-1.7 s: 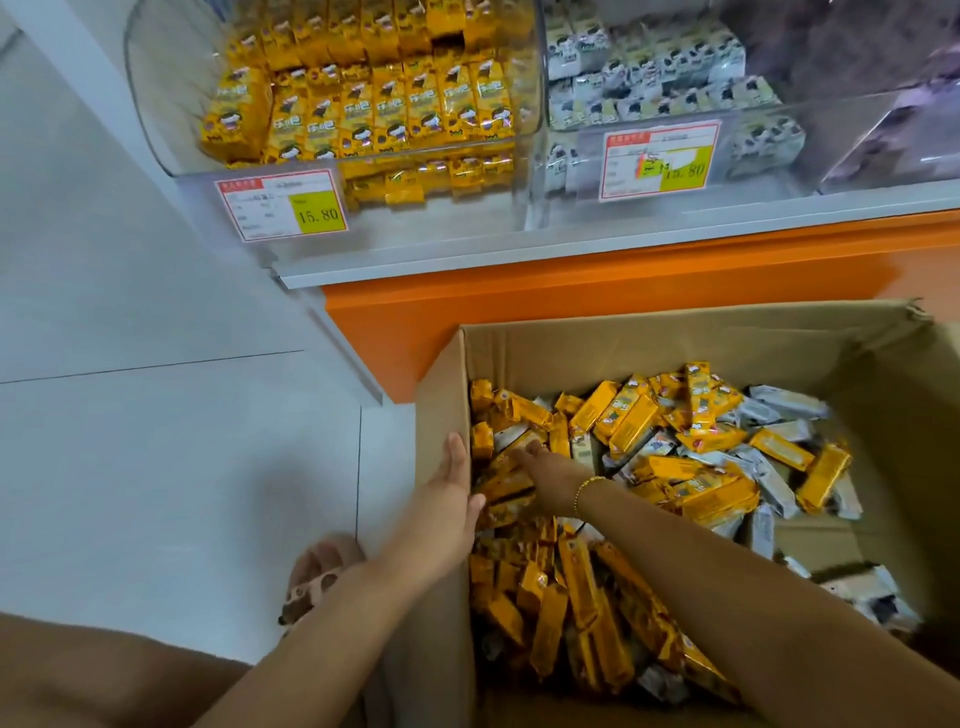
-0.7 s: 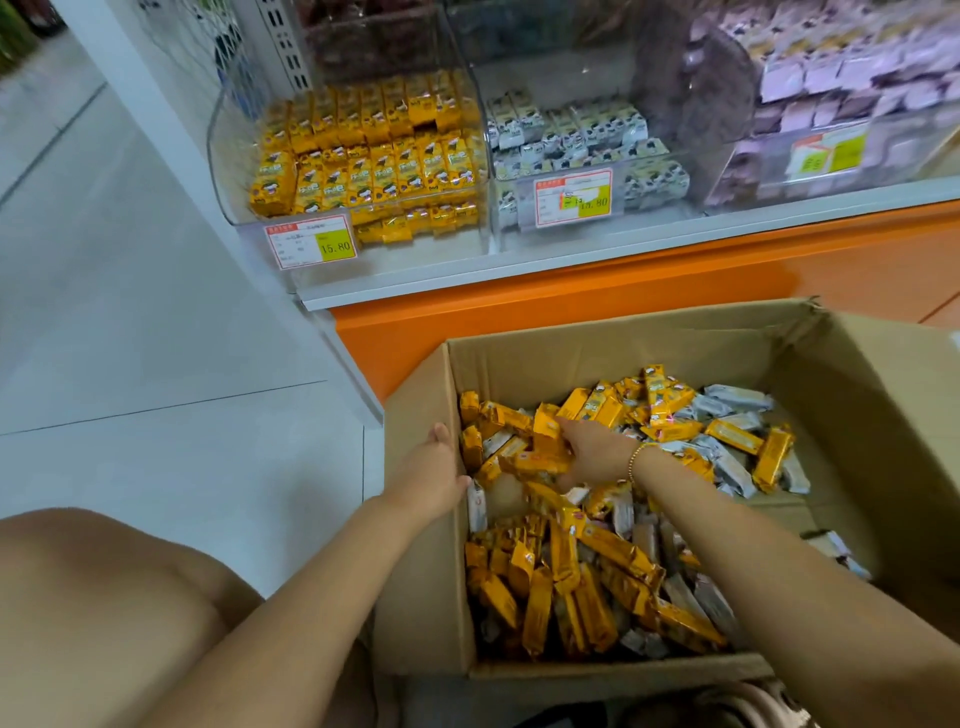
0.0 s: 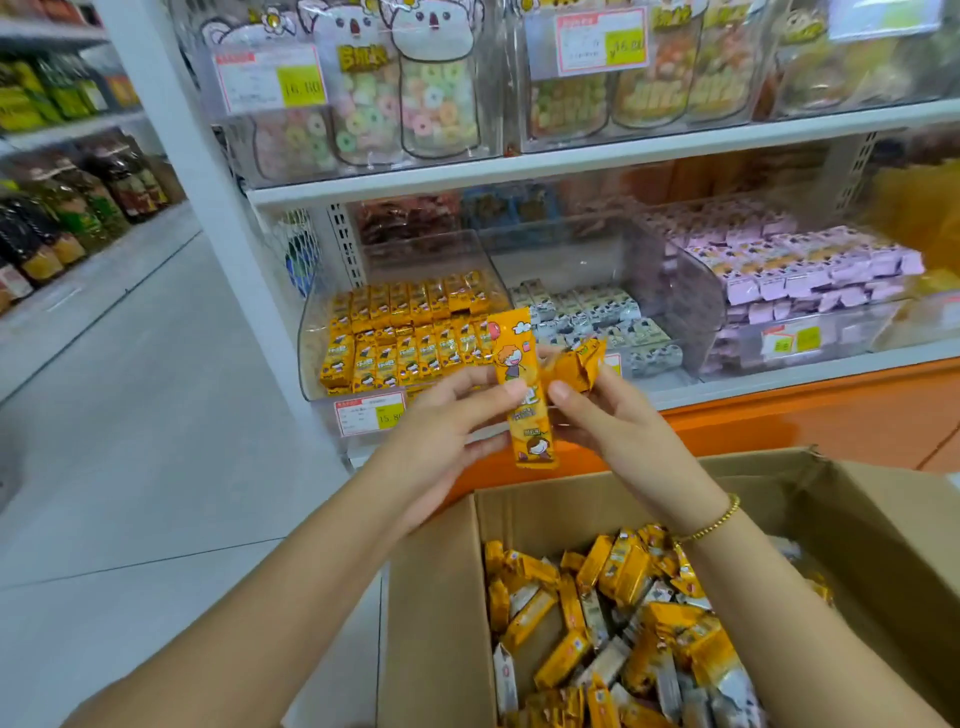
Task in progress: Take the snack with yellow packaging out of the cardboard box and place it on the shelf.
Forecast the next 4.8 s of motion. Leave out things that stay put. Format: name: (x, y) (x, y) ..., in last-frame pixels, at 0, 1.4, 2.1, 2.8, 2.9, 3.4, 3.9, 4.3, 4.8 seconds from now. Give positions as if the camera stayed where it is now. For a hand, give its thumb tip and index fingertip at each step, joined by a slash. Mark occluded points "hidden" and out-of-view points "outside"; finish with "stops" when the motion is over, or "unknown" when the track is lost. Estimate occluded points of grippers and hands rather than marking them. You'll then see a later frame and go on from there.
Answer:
yellow snack pack: (522, 390) (393, 354) (359, 356) stops
yellow snack pack: (574, 366) (414, 350) (384, 350) stops
yellow snack pack: hidden hidden hidden hidden hidden (630, 688) (561, 555) (498, 551) (466, 514)
left hand: (522, 386)/(525, 377) (400, 411)/(385, 362) (462, 473)/(468, 430) (483, 619)/(468, 587) (480, 620)/(466, 581) (497, 624)/(474, 614) (515, 595)/(514, 602) (498, 560)/(494, 569) (466, 524)/(474, 523)
right hand: (550, 388)/(532, 360) (383, 350)/(422, 344) (520, 415)/(537, 426) outside/(616, 698) (599, 724)/(628, 719) (634, 707)/(636, 706) (567, 559)/(570, 564) (512, 564)/(501, 555) (511, 652)/(523, 664)

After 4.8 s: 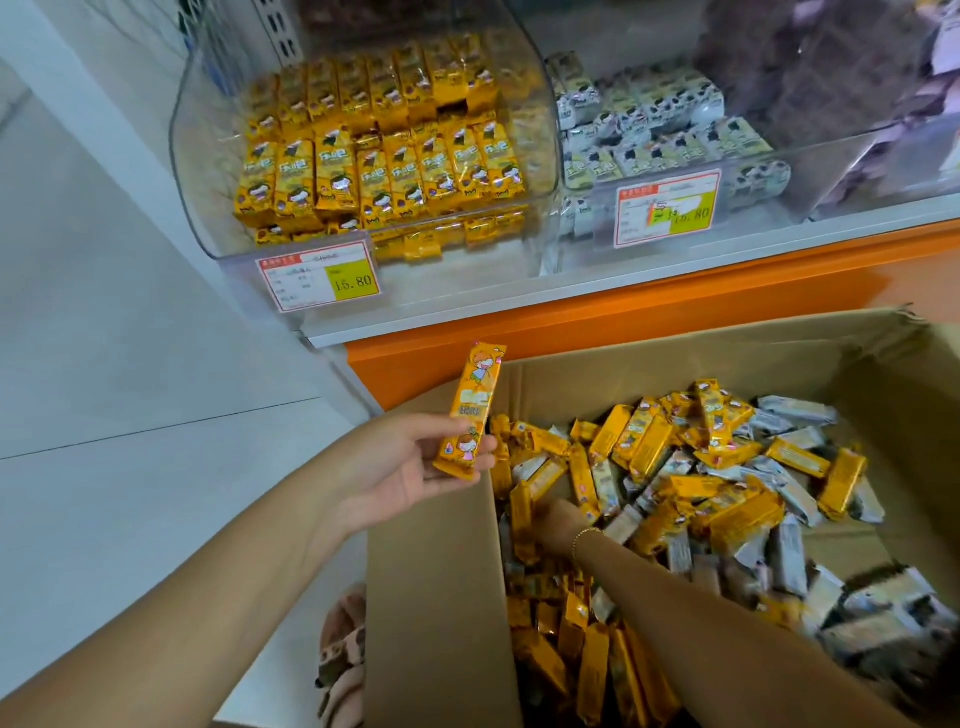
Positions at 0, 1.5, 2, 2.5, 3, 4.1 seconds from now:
yellow snack pack: (471, 410) (333, 141) (371, 158) (369, 166) stops
yellow snack pack: (523, 518) (401, 130) (403, 141) (406, 163) stops
left hand: (473, 428)/(482, 420) (383, 194)/(389, 136) (305, 233)/(321, 208) (489, 475)/(496, 447) (529, 567)/(499, 464) (523, 556)/(500, 467)
right hand: (519, 526)/(531, 535) (338, 254)/(405, 108) (354, 169)/(430, 132) (543, 370)/(560, 382) (657, 626)/(614, 613) (619, 650)/(599, 615)

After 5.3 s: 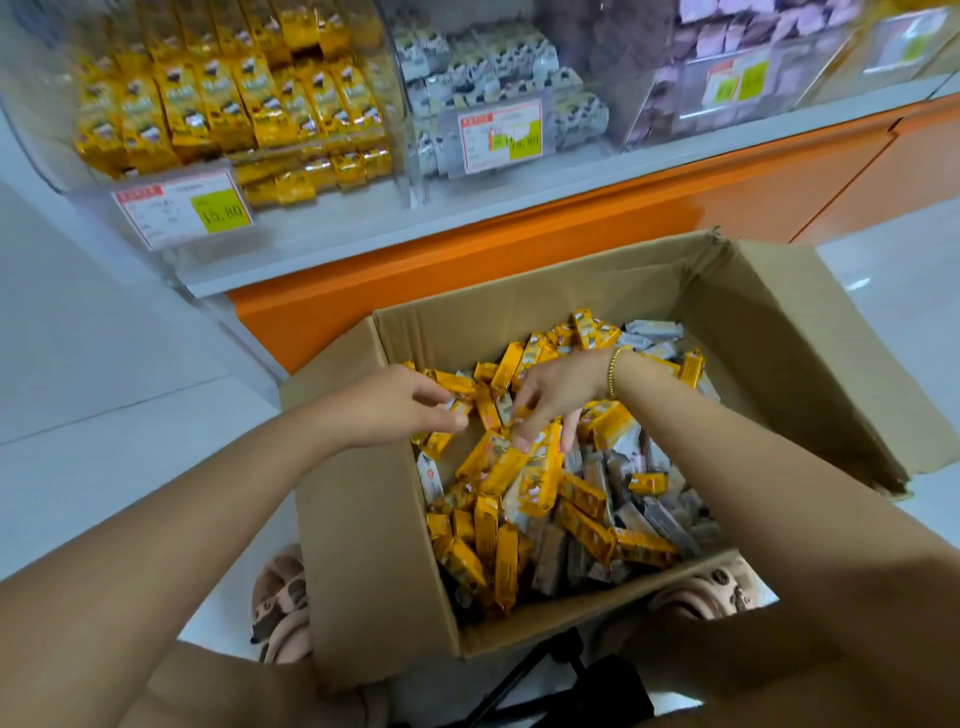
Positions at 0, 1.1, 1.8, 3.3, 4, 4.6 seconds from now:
yellow snack pack: (537, 473) (385, 188) (232, 83) (216, 108) (319, 124) (327, 133)
yellow snack pack: (552, 465) (436, 196) (299, 122) (254, 99) (340, 87) (371, 39)
left hand: (473, 418)/(458, 396) (385, 209)/(382, 191) (242, 94)/(265, 89) (219, 162)/(191, 101) (290, 154)/(242, 83) (329, 162)/(300, 45)
right hand: (512, 449)/(521, 447) (406, 158)/(414, 138) (227, 28)/(268, 47) (186, 110)/(257, 97) (355, 93)/(348, 62) (360, 61)/outside

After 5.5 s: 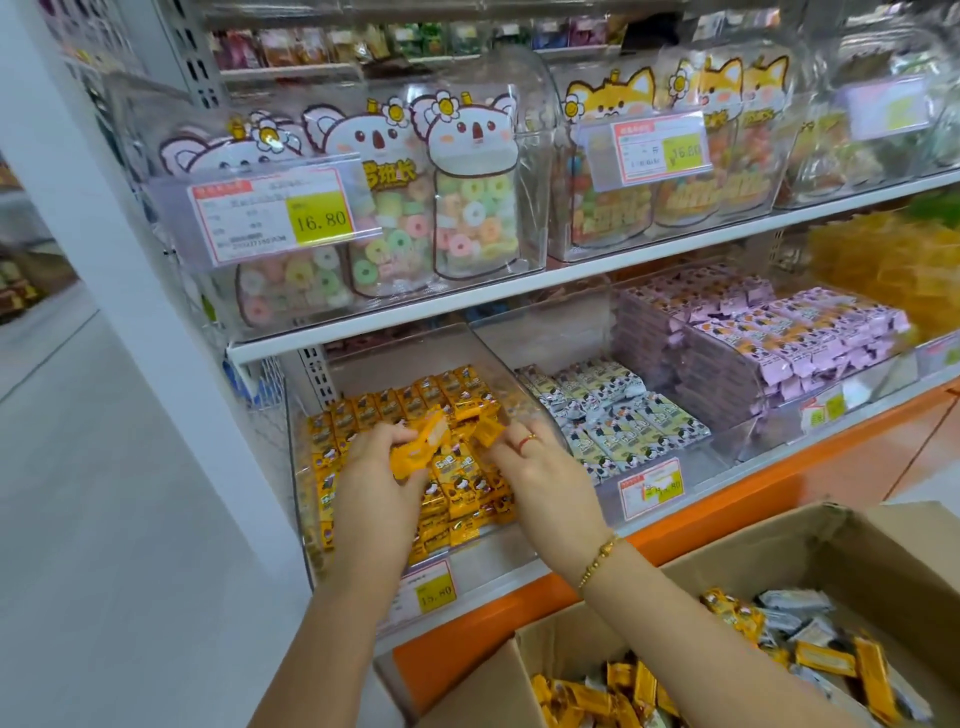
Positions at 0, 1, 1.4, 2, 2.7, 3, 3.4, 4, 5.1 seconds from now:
yellow snack pack: (418, 444) (462, 429) (495, 419) (475, 437) (471, 460) stops
yellow snack pack: (486, 429) hidden hidden hidden (494, 449) stops
yellow snack pack: hidden hidden hidden hidden outside outside (724, 627) (638, 517) (345, 418)
yellow snack pack: hidden hidden hidden hidden hidden hidden (728, 711) (544, 550) (315, 432)
left hand: (425, 467)/(416, 433) (447, 476)/(451, 433) (534, 472)/(508, 405) (542, 469)/(504, 436) outside outside outside (618, 585)/(593, 564) (389, 535)/(398, 531)
right hand: (521, 468)/(492, 468) (469, 425)/(469, 436) (496, 424)/(498, 399) (724, 474)/(716, 488) outside outside (767, 660)/(748, 641) (718, 573)/(669, 547) (342, 406)/(350, 427)

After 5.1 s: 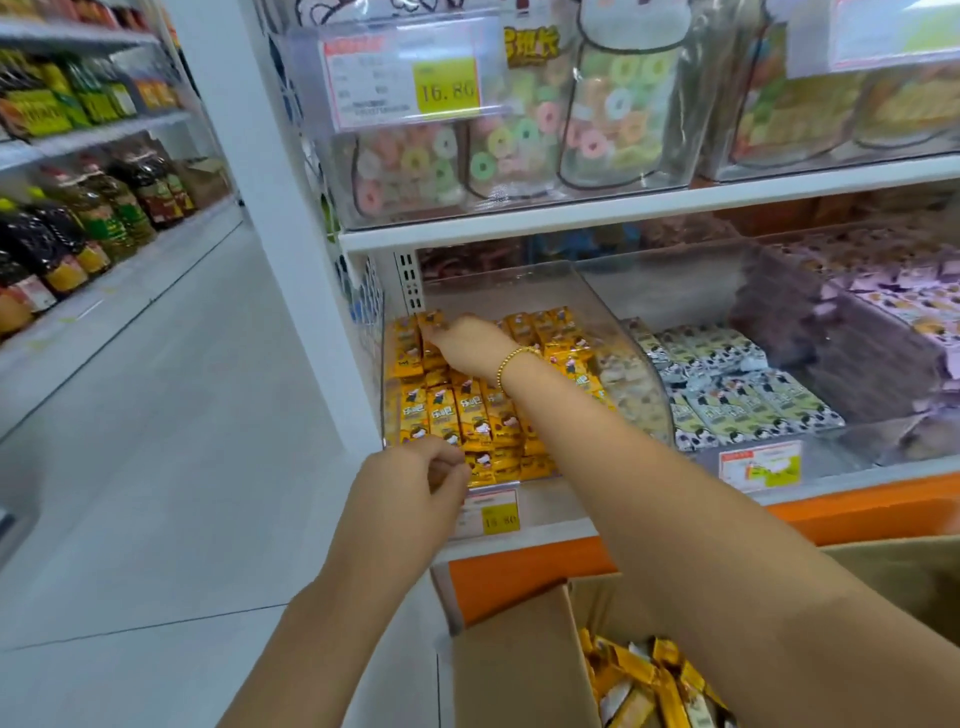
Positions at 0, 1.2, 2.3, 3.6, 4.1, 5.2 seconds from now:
yellow snack pack: hidden outside (538, 385) (525, 398) (493, 413) (552, 398)
yellow snack pack: hidden outside (609, 344) (563, 383) (528, 411) (575, 390)
left hand: (464, 453)/(473, 451) outside/(600, 678) (535, 348)/(543, 351) (567, 443)/(538, 352) (470, 481)/(469, 471) (644, 654)/(625, 654)
right hand: (433, 325)/(438, 348) outside (642, 382)/(627, 332) (613, 390)/(607, 392) (526, 463)/(490, 375) (698, 578)/(741, 605)

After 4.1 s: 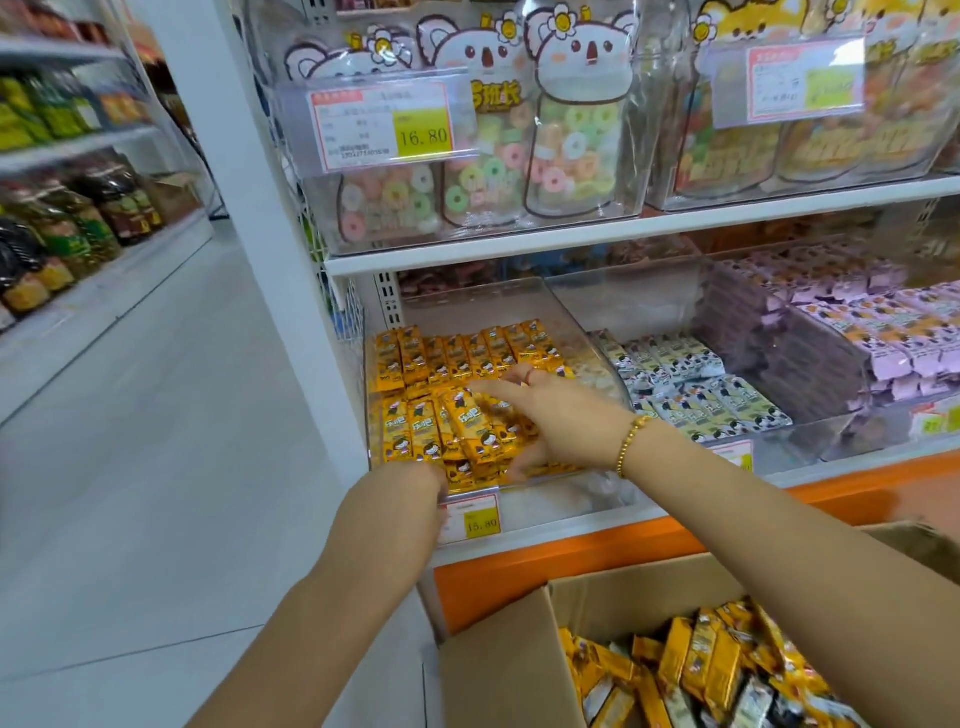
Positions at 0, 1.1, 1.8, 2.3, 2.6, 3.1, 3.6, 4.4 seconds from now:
yellow snack pack: (473, 423) (528, 408) stops
yellow snack pack: (506, 420) (549, 400) stops
pair of yellow snack packs: (714, 660) (714, 660) (701, 668) (702, 591) (695, 554) (620, 528) (489, 348) (513, 363)
left hand: (453, 488)/(451, 479) (618, 644)/(601, 646) (594, 700)/(545, 606) (691, 645)/(649, 638) (676, 575)/(673, 575) (620, 548)/(631, 515) (475, 467)/(468, 462) (667, 667)/(656, 623)
right hand: (505, 470)/(469, 387) (666, 571)/(704, 594) (718, 643)/(688, 612) (700, 649)/(738, 609) (700, 599)/(731, 571) (654, 531)/(646, 507) (476, 370)/(515, 369) (720, 614)/(729, 618)

